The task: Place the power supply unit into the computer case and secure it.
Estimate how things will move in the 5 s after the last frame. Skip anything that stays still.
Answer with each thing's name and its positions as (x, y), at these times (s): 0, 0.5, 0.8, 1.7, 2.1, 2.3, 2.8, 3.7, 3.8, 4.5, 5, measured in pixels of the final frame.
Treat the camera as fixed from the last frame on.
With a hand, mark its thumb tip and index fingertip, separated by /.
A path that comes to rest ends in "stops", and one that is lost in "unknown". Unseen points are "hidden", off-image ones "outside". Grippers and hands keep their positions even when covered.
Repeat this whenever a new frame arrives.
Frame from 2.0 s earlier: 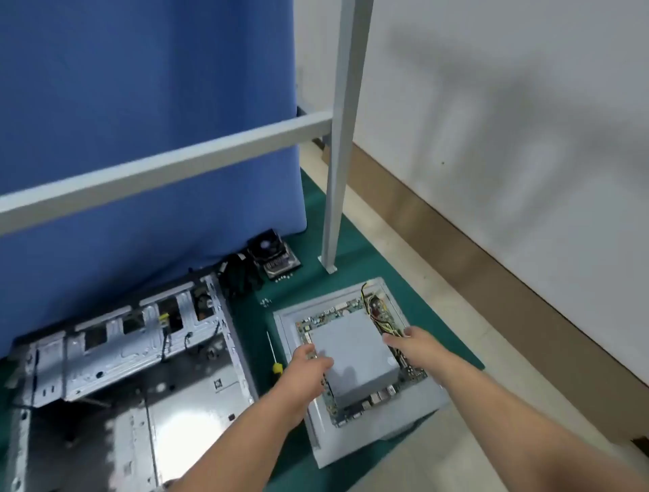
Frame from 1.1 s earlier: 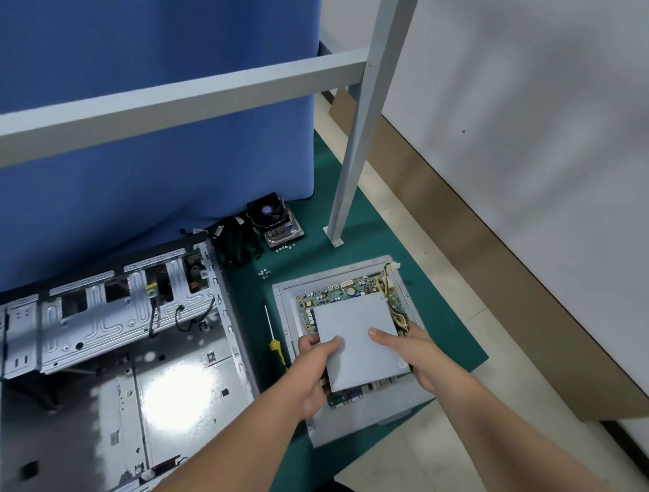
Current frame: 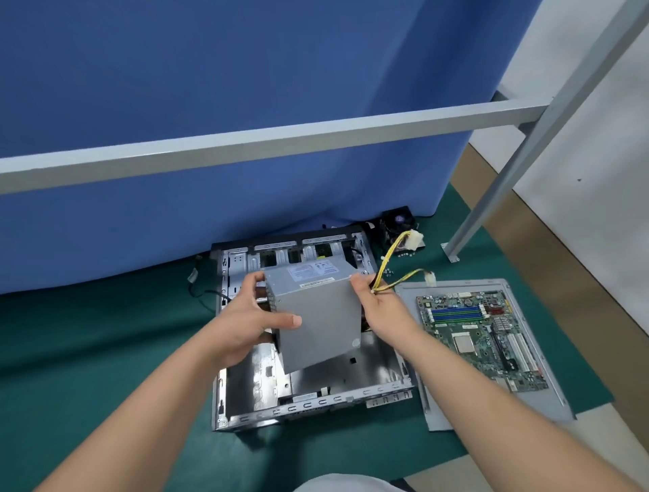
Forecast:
gray power supply unit: (315, 312) (309, 335) (315, 332) (313, 342) (307, 343) (308, 342) (306, 338) (243, 343) (240, 344) (236, 353) (237, 355)
left hand: (299, 327)/(280, 280) (300, 354)/(276, 305) (303, 366)/(279, 316) (291, 345)/(291, 333) (280, 318)/(293, 332) (282, 313)/(292, 331) (235, 311)/(230, 285) (228, 308)/(234, 284) stops
right hand: (353, 275)/(353, 296) (336, 338)/(354, 330) (360, 306)/(358, 326) (335, 308)/(348, 318) (282, 362)/(343, 325) (277, 369)/(332, 329) (288, 368)/(332, 327) (268, 388)/(259, 332) (265, 389)/(254, 333) (255, 406)/(256, 355) (234, 333)/(250, 324)

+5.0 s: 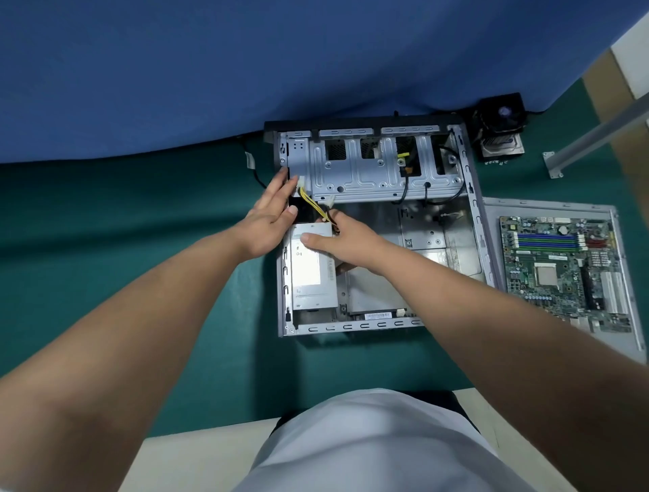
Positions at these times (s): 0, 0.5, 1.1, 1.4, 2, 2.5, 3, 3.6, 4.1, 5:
gray power supply unit: (314, 267) (314, 283) (315, 284) (322, 300) stops
open metal computer case: (381, 227) (381, 227) (381, 227) (381, 227) (380, 240) stops
left hand: (295, 208)/(298, 177) (294, 207)/(297, 177) (294, 207)/(297, 178) (301, 220)/(285, 180) (286, 247)/(271, 200) (307, 242)/(308, 207) (308, 246)/(315, 210) (308, 247)/(315, 210) (309, 244)/(314, 209) (310, 233)/(300, 215)
right hand: (300, 238)/(313, 229) (303, 247)/(317, 243) (318, 239)/(318, 241) (373, 245)/(373, 240) (486, 278)/(492, 211) (400, 259)/(382, 229) (367, 267)/(356, 251) (349, 273)/(345, 270) (374, 254)/(370, 260) (318, 188)/(327, 183)

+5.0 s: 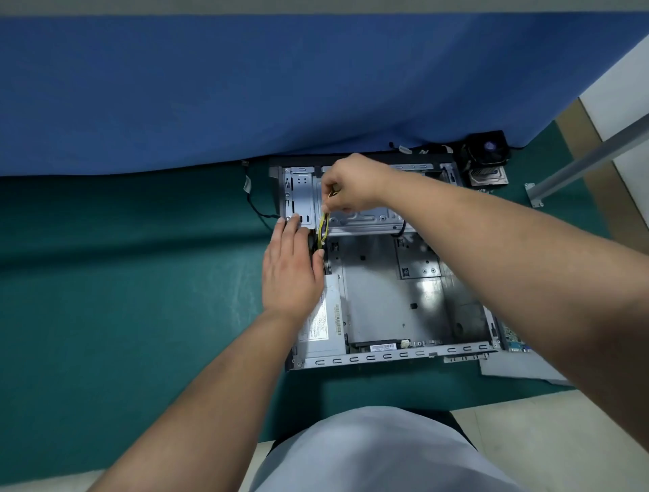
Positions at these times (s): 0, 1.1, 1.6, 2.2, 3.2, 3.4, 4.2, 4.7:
left hand: (314, 252)/(304, 235) (311, 270)/(315, 231) (310, 260)/(323, 222) (325, 241)/(332, 199) (369, 221)/(370, 192) (412, 201)/(414, 178) (421, 199)/(419, 176) (419, 200)/(417, 178)
right hand: (324, 209)/(332, 205) (319, 204)/(328, 197) (380, 226)/(385, 189) (427, 242)/(442, 204) (434, 241)/(435, 208) (489, 200)/(483, 197) (480, 206)/(473, 202) (495, 196)/(486, 195)

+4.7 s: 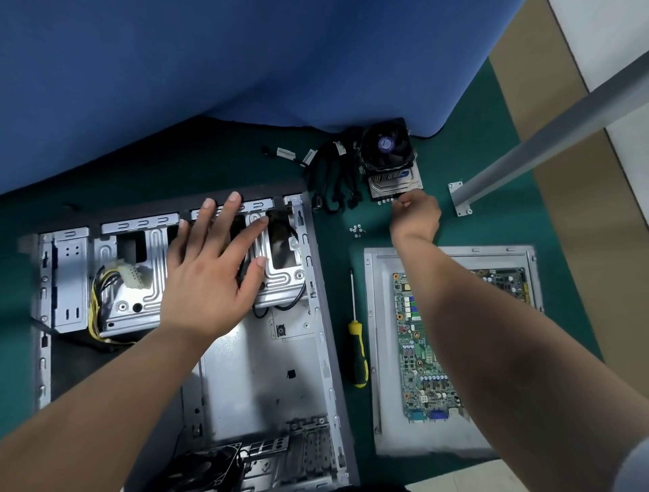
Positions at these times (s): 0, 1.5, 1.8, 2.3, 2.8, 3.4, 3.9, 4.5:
yellow and green screwdriver: (355, 329) (355, 329) (355, 329) (355, 325) (371, 298) (242, 408) (194, 450) outside
small silver screw: (396, 201) (286, 362) (278, 342) (273, 348) (221, 357) (143, 369) (80, 419) outside
left hand: (254, 257)/(256, 220) (283, 369)/(288, 362) (269, 347)/(271, 342) (260, 351)/(262, 342) (240, 341)/(239, 336) (150, 373)/(153, 355) (91, 419)/(85, 412) (70, 481)/(82, 470)
right hand: (406, 207)/(397, 205) (284, 361)/(294, 329) (337, 308)/(334, 298) (377, 345)/(369, 333) (368, 319)/(365, 311) (244, 441)/(236, 405) outside/(191, 441) outside

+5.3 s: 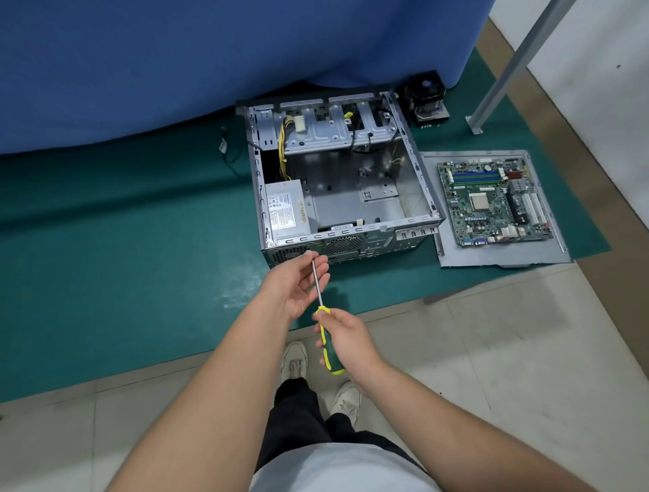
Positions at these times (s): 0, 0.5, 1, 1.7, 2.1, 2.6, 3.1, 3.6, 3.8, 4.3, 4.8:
yellow and green screwdriver: (323, 311) (322, 295) (321, 295) (323, 297) (325, 299) (323, 301) (326, 297) (318, 300) stops
left hand: (313, 256)/(320, 257) (313, 250)/(319, 250) (314, 260)/(313, 254) (283, 242)/(292, 205) (282, 241)/(293, 203) (286, 246)/(295, 208) (309, 271)/(308, 262) (327, 272)/(319, 265) (321, 269)/(319, 256) (322, 270)/(311, 255) (324, 272)/(309, 253)
right hand: (318, 311)/(311, 322) (321, 303)/(314, 308) (324, 300)/(323, 296) (318, 303)/(319, 310) (315, 299)/(320, 307) (315, 299)/(323, 311) (320, 295)/(319, 309) (305, 313)/(320, 316) (318, 307)/(312, 320) (322, 305)/(312, 319) (330, 298)/(313, 317)

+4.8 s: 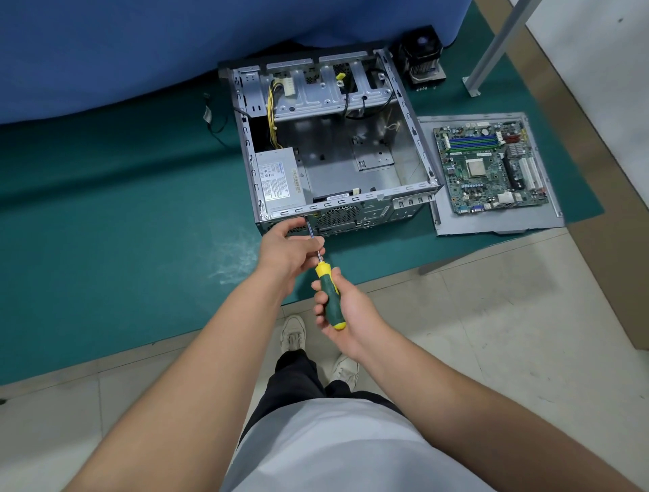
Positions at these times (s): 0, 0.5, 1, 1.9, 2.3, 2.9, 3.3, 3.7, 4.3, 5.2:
yellow and green screwdriver: (322, 270) (322, 271) (319, 270) (327, 270) (325, 271) (413, 136) (466, 95) (457, 82) (447, 87) (392, 130)
small silver screw: hidden hidden hidden hidden hidden hidden hidden hidden (434, 90) (362, 134)
left hand: (322, 244)/(306, 226) (318, 245)/(307, 226) (320, 243)/(305, 224) (315, 241)/(308, 226) (317, 239)/(307, 224) (374, 95)/(378, 85) (377, 80)/(375, 63) (370, 87)/(368, 78) (370, 87)/(366, 83) (357, 133)/(365, 124)
right hand: (330, 270)/(313, 289) (322, 267)/(312, 286) (321, 263)/(308, 282) (318, 262)/(318, 281) (329, 259)/(314, 280) (393, 130)/(405, 146) (449, 96)/(447, 102) (442, 84)/(440, 84) (440, 89)/(436, 93) (360, 137)/(368, 135)

